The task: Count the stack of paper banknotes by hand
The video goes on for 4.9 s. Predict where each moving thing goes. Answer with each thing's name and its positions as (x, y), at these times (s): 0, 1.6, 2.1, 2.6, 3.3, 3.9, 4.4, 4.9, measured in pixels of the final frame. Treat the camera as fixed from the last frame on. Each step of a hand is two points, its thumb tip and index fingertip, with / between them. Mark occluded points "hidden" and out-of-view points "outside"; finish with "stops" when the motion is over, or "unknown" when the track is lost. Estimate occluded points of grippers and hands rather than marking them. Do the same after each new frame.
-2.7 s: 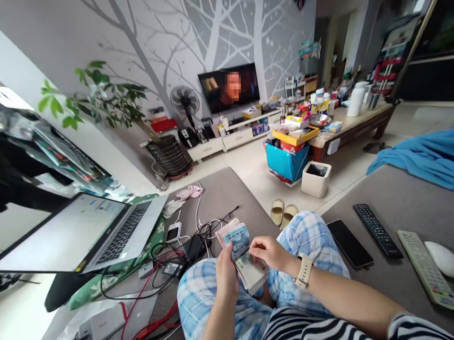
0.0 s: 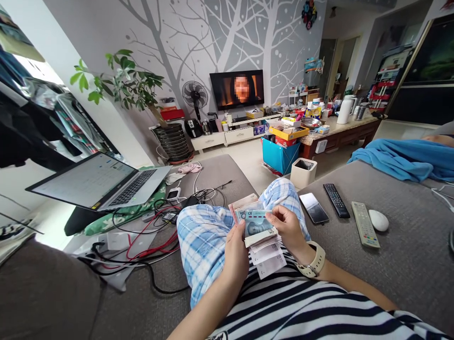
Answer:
right hand: (267, 214)/(275, 223) (285, 203)/(277, 215) unknown

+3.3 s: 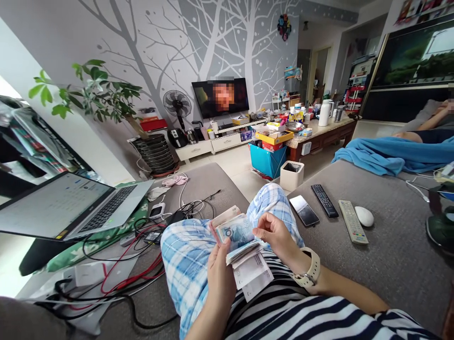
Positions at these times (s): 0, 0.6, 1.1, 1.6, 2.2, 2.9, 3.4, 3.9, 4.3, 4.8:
stack of paper banknotes: (241, 250) (250, 250) stops
left hand: (231, 237)/(233, 231) (239, 237)/(242, 233) unknown
right hand: (253, 230)/(261, 230) (255, 227)/(264, 234) (258, 227)/(263, 235) (259, 227)/(259, 233) (259, 227)/(258, 230) (257, 225)/(263, 231) (261, 226)/(263, 235) stops

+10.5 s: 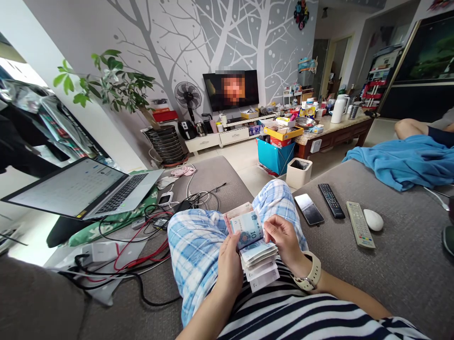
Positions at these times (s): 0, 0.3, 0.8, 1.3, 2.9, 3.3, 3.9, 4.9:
stack of paper banknotes: (253, 246) (253, 245) (253, 245) (253, 245) (253, 244) (249, 240) (255, 235) (246, 233)
left hand: (241, 231)/(246, 229) (245, 233)/(247, 231) (247, 234)/(248, 232) (240, 230)/(247, 232) (243, 231)/(249, 231) (244, 231)/(251, 229) (252, 234)/(257, 229) (234, 213)/(239, 214)
right hand: (265, 223)/(266, 233) (266, 220)/(269, 229) (265, 221)/(270, 234) (266, 222)/(270, 235) (269, 223)/(263, 235) (280, 256)/(257, 229) (268, 231)/(266, 231) (269, 233)/(264, 249)

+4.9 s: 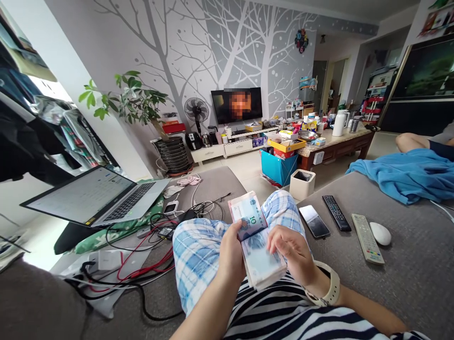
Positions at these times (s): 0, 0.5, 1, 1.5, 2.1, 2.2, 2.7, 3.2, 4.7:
stack of paper banknotes: (255, 240) (264, 255) (268, 257) (268, 258) (265, 255) (264, 255) (264, 255) stops
left hand: (243, 221)/(247, 222) (255, 241)/(256, 242) (257, 242)/(262, 243) (253, 242)/(259, 239) (249, 241)/(256, 240) (250, 240)/(257, 240) (250, 243)/(254, 240) (251, 242)/(253, 245) (247, 241)/(254, 237)
right hand: (278, 239)/(273, 255) (271, 233)/(277, 238) (273, 231)/(279, 240) (275, 230)/(276, 235) (274, 234)/(277, 238) (273, 233)/(275, 237) (275, 232)/(275, 239) (271, 235)/(275, 240) (268, 231)/(274, 240)

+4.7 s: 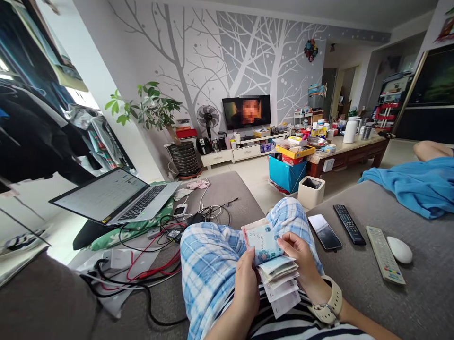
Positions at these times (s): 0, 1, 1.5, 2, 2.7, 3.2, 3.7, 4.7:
stack of paper banknotes: (270, 263) (272, 259) (273, 259) (268, 255) stops
left hand: (256, 248)/(263, 244) (258, 246)/(263, 246) (259, 247)/(262, 253) (259, 244)/(259, 243) (260, 246)/(258, 242) (251, 242)/(254, 240) (251, 239)/(252, 231) (254, 239)/(256, 234)
right hand: (278, 240)/(284, 249) (280, 234)/(284, 244) (282, 236)/(284, 245) (288, 233)/(284, 249) (279, 235)/(282, 240) (279, 235)/(282, 242) (278, 233)/(281, 241) (282, 230)/(284, 239)

